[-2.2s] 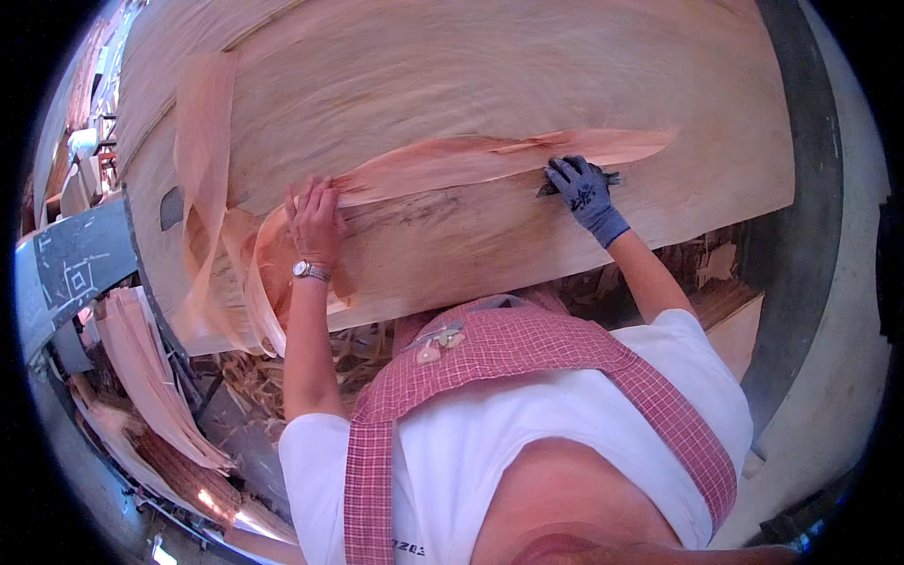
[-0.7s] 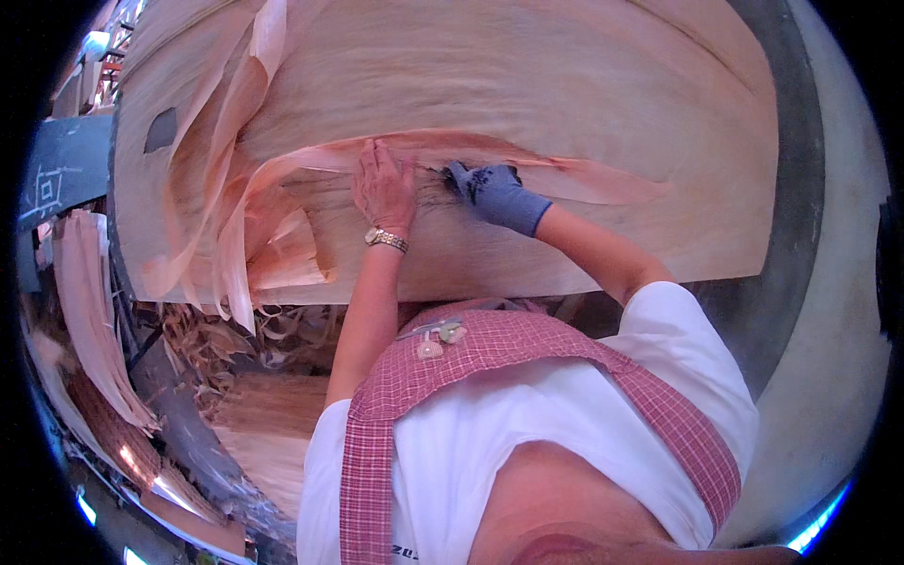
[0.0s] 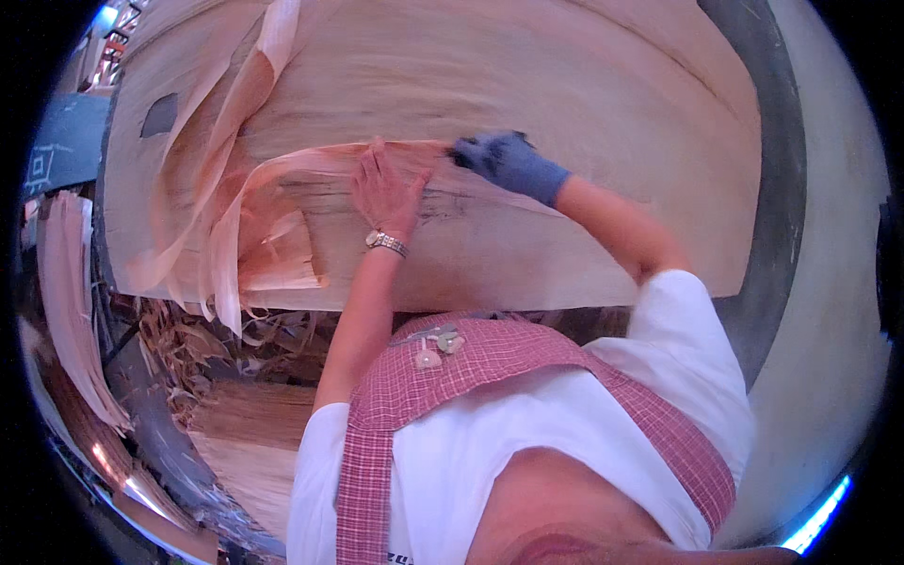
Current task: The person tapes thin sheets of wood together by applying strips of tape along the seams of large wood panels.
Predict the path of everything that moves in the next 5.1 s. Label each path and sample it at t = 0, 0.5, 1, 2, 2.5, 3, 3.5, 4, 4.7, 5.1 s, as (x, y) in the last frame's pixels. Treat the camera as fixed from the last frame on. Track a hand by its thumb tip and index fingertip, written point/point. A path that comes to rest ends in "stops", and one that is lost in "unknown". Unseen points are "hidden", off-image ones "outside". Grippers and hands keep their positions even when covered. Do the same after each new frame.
utility knife: (463, 151) (496, 161) (568, 224) (526, 211) (525, 212) (528, 205) (549, 171) (540, 162) (285, 79) (276, 1)
long thin veneer strip: (332, 160) (334, 163) (397, 167) (372, 156) (275, 242) (362, 324) (458, 260) (299, 365) hidden hidden
long curled veneer strip: (249, 92) (249, 92) (249, 92) (249, 92) (249, 92) (249, 92) (249, 92) (249, 92) (235, 87) (179, 85)
left hand: (423, 171)/(379, 139) (421, 174)/(381, 145) (417, 178)/(375, 146) (342, 150)/(344, 135) (121, 353)/(125, 352) (375, 283)/(351, 260) (475, 240)/(465, 236) (276, 404)/(267, 394) (197, 267)/(159, 232) (148, 219)/(121, 210)
right hand: (470, 163)/(466, 154) (509, 168)/(505, 159) (566, 223)/(570, 211) (529, 218)/(531, 203) (526, 218)/(531, 199) (530, 213)/(532, 198) (538, 179)/(538, 181) (518, 180)/(536, 166) (304, 74)/(287, 69) (281, 13)/outside

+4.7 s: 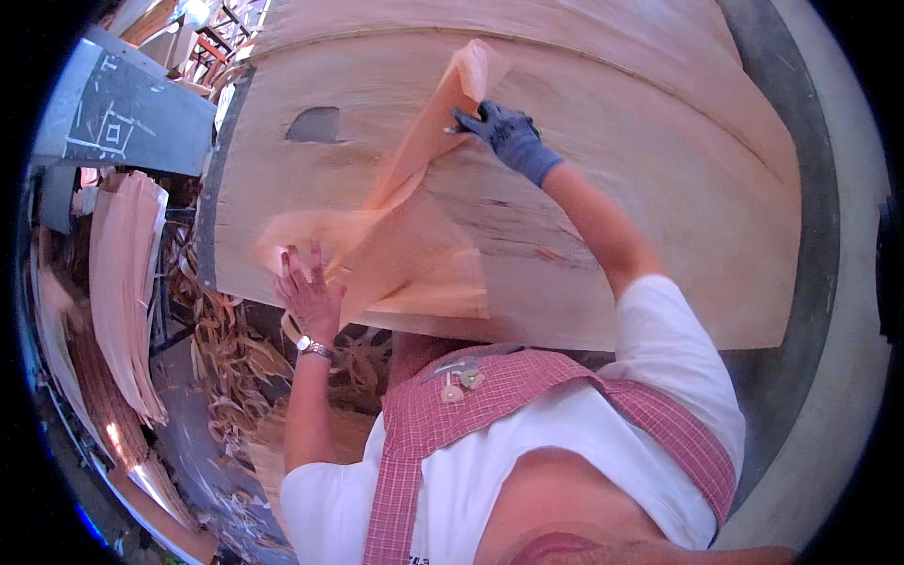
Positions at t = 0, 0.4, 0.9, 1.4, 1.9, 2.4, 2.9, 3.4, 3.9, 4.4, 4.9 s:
utility knife: (463, 129) (475, 57) (510, 60) (486, 102) (487, 203) (501, 197) (461, 244) (475, 179) (463, 128) (423, 155) (384, 163)
long curled veneer strip: (435, 124) (369, 103) (432, 97) (426, 123) (411, 146) (389, 168) (351, 235) (393, 184) (377, 156) (347, 140) (330, 142)
veneer strip with wide triangular end: (421, 268) (421, 268) (421, 268) (421, 268) (421, 268) (421, 268) (361, 324) (379, 277) stops
left hand: (338, 285)/(311, 242) (293, 227)/(254, 210) (298, 241)/(295, 234) (440, 133)/(439, 133) (385, 140)/(406, 133) (392, 233)/(377, 192) (300, 271)/(305, 267) (347, 169)/(355, 171) (334, 136)/(329, 130) (388, 162)/(371, 146) (366, 157)/(363, 135)
right hand: (481, 129)/(465, 120) (484, 71)/(486, 57) (508, 75)/(518, 67) (482, 129)/(480, 113) (473, 220)/(484, 198) (490, 218)/(491, 202) (463, 263)/(452, 246) (470, 194)/(469, 179) (464, 133)/(475, 119) (419, 166)/(428, 160) (394, 172)/(394, 158)

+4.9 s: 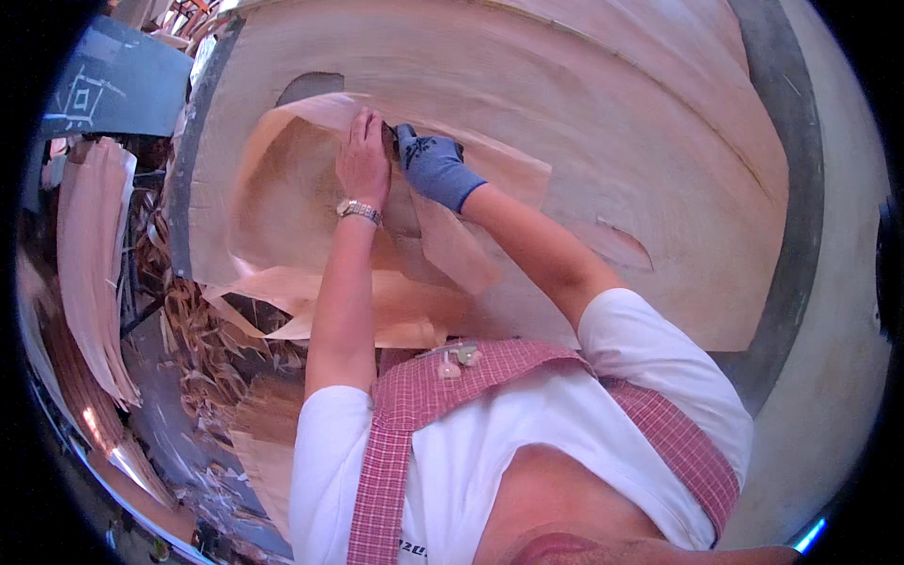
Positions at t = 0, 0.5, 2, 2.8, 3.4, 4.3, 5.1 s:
utility knife: (394, 141) (539, 175) (475, 176) (371, 226) (326, 248) (421, 31) (322, 87)
long curled veneer strip: (339, 116) (343, 112) (345, 119) (334, 309) (323, 371) hidden hidden
veneer strip with wide triangular end: (410, 308) (410, 308) (410, 308) (332, 294) (305, 435) (281, 96) (223, 91)
left hand: (375, 134)/(374, 108) (413, 145)/(370, 111) (405, 144)/(386, 115) (216, 342)/(228, 329) (303, 326)/(267, 271) (231, 104)/(226, 113) (279, 104)/(275, 89)
right hand: (405, 154)/(406, 137) (548, 183)/(543, 180) (473, 191)/(472, 183) (379, 243)/(378, 203) (337, 270)/(326, 238) (391, 49)/(405, 47) (320, 102)/(331, 93)

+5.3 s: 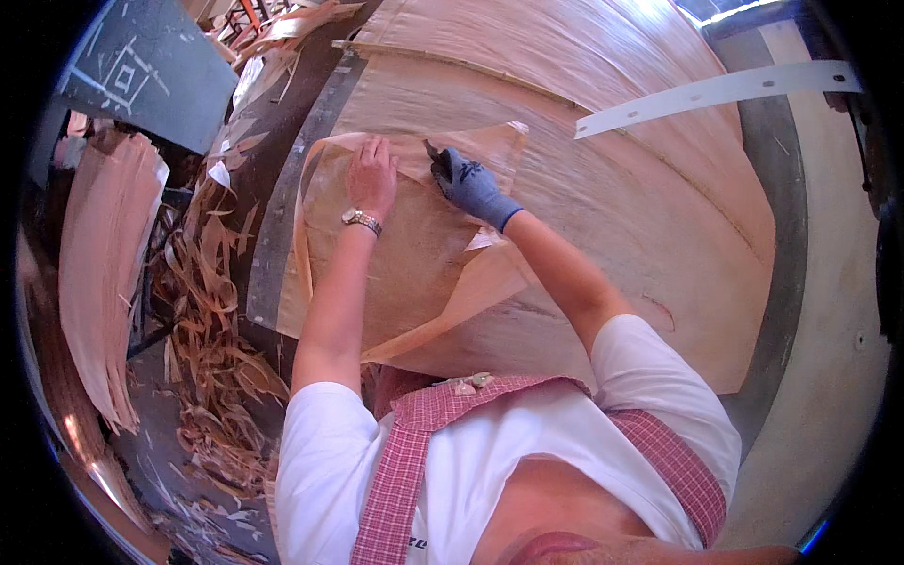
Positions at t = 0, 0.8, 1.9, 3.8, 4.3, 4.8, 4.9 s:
utility knife: (436, 160) (459, 208) (403, 144) (501, 184) (491, 182) (524, 177) (543, 198)
veneer strip with wide triangular end: (414, 155) (430, 166) (406, 170) (470, 144) (326, 126) (287, 326) (287, 326)
white paper tape strip: (706, 92) (706, 92) (706, 92) (706, 92) (706, 92) (666, 15) outside
left hand: (390, 158)/(386, 138) (409, 163)/(374, 136) (413, 167)/(367, 118) (455, 147)/(457, 120) (300, 172)/(296, 170) (200, 183)/(199, 161) (317, 130)/(326, 87)
right hand: (436, 171)/(446, 163) (467, 219)/(470, 210) (416, 147)/(412, 140) (495, 187)/(505, 188) (485, 189)/(495, 186) (522, 159)/(512, 165) (545, 179)/(534, 181)

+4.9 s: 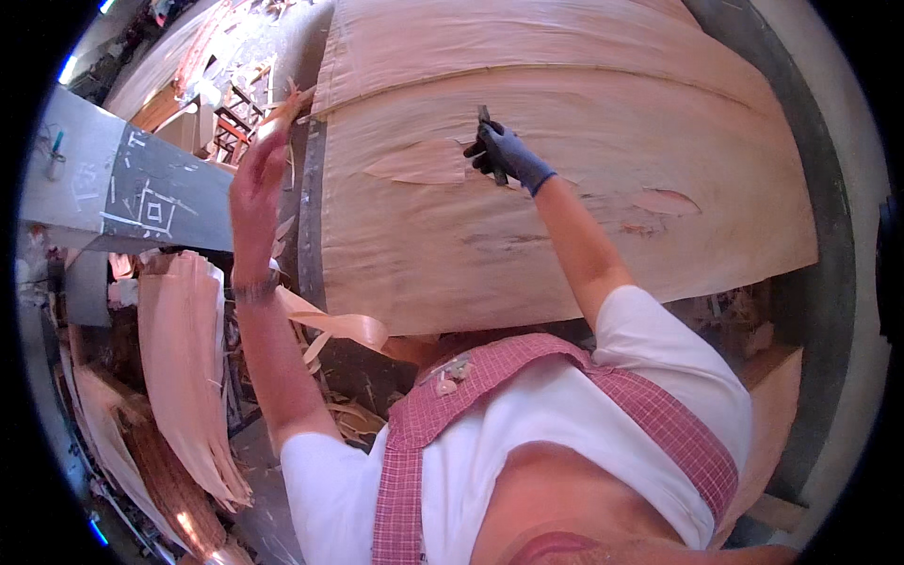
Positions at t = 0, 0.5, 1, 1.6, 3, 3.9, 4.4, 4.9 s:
utility knife: (490, 143) (500, 125) hidden hidden (306, 195) (327, 140) (312, 213) (279, 279)
white paper tape strip: (349, 1) (290, 5) (345, 223) (292, 346) (338, 162) (286, 47) (259, 157) (269, 257)
left hand: (278, 149)/(278, 132) (332, 132)/(358, 145) (352, 260)/(365, 240) (113, 159)/(167, 121) (331, 107)/(331, 104) (256, 30)/(255, 29) (250, 138)/(251, 135) (262, 239)/(263, 232)
right hand: (481, 127)/(477, 134) (471, 129)/(458, 117) unknown

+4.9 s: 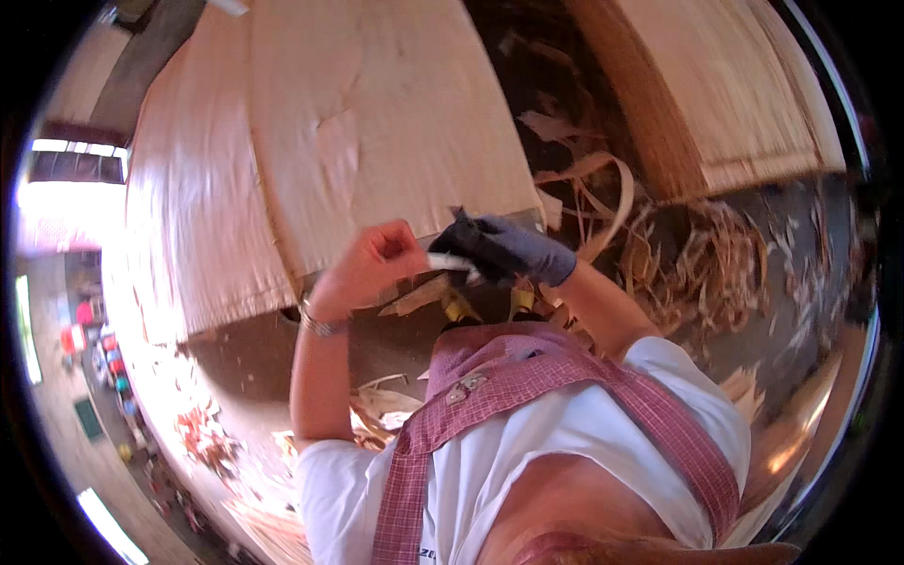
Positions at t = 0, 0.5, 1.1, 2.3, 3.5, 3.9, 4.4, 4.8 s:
utility knife: (472, 232) (422, 171) (377, 96) (341, 125) (375, 49) (370, 48) (364, 18) outside
white paper tape strip: (449, 263) (409, 193) (443, 159) (416, 150) (406, 82) (418, 61) (411, 20) outside
left hand: (423, 260)/(415, 263) (352, 211)/(338, 219) (363, 211)/(349, 204) (328, 151)/(321, 140) (349, 120)/(342, 109) (362, 60)/(353, 52) (361, 19)/(352, 13) outside
right hand: (459, 237)/(444, 253) (411, 187)/(423, 189) (367, 109)/(374, 114) (324, 137)/(339, 142) (363, 61)/(366, 65) (361, 53)/(372, 57) (363, 21)/(367, 21) outside

